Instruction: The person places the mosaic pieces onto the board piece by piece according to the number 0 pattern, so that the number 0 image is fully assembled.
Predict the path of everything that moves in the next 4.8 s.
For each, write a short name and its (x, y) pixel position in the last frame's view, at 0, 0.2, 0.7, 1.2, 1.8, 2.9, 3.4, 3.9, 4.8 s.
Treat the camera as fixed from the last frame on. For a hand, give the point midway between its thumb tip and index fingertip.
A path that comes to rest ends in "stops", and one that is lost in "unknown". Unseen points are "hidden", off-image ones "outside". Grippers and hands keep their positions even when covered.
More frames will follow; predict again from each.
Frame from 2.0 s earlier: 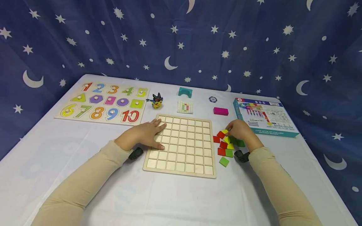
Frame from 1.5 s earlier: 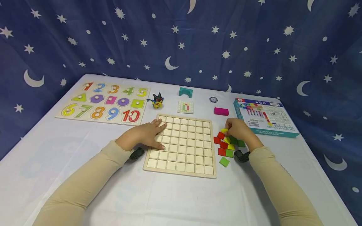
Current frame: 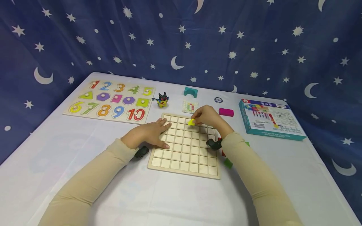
yellow quarter-circle tile: (191, 122) (184, 124) (181, 126) stops
yellow quarter-circle tile: (232, 141) (232, 141) (232, 141) (232, 141) (232, 141) (230, 138) (220, 133) (196, 128) (196, 129)
right hand: (192, 121) (185, 122) (182, 124) (182, 125) (218, 131) (228, 139) (219, 130) (195, 125) (209, 127)

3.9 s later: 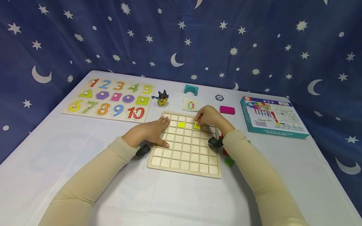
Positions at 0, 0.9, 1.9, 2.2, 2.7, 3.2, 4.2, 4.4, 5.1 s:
red square tile: (225, 135) (225, 135) (225, 134) (224, 133) (211, 128) (190, 124) stops
right hand: (196, 124) (210, 126) (225, 134) (225, 132) (210, 126) (191, 122) (206, 128) (220, 135) (222, 140)

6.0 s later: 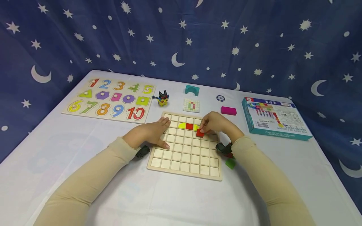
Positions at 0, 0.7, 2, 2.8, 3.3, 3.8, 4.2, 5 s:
red square tile: hidden hidden (232, 147) (228, 144) (211, 141) (199, 144) stops
right hand: (200, 131) (198, 133) (229, 148) (228, 141) (210, 138) (197, 141) (196, 141) (202, 141)

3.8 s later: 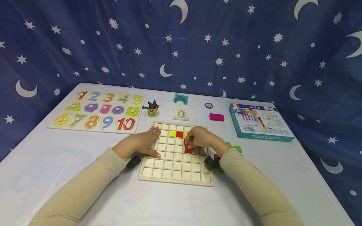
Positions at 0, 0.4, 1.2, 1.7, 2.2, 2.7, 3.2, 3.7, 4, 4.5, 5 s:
red square tile: (216, 156) (216, 156) (216, 156) (216, 156) (217, 158) (216, 155) (214, 152) (198, 152) (189, 155) stops
right hand: (187, 147) (186, 147) (191, 146) (210, 152) (214, 158) (214, 156) (214, 150) (197, 150) (189, 152) (186, 155) (189, 154)

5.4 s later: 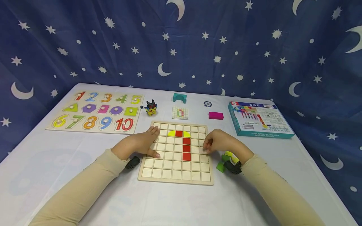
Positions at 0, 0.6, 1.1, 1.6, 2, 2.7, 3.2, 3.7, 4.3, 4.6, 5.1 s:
yellow quarter-circle tile: (235, 161) (235, 161) (235, 160) (235, 159) (229, 150) (221, 144) (207, 144) (189, 155) (185, 164) stops
right hand: (205, 151) (228, 155) (231, 160) (231, 160) (228, 151) (218, 143) (204, 144) (189, 155) (185, 163) (184, 164) (194, 157)

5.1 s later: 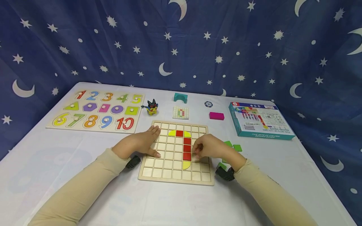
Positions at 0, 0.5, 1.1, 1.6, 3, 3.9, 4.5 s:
green square tile: (226, 159) (226, 159) (225, 159) (224, 160) (178, 162) stops
right hand: (194, 157) (220, 154) (223, 160) (223, 159) (177, 160) (189, 152) (221, 150)

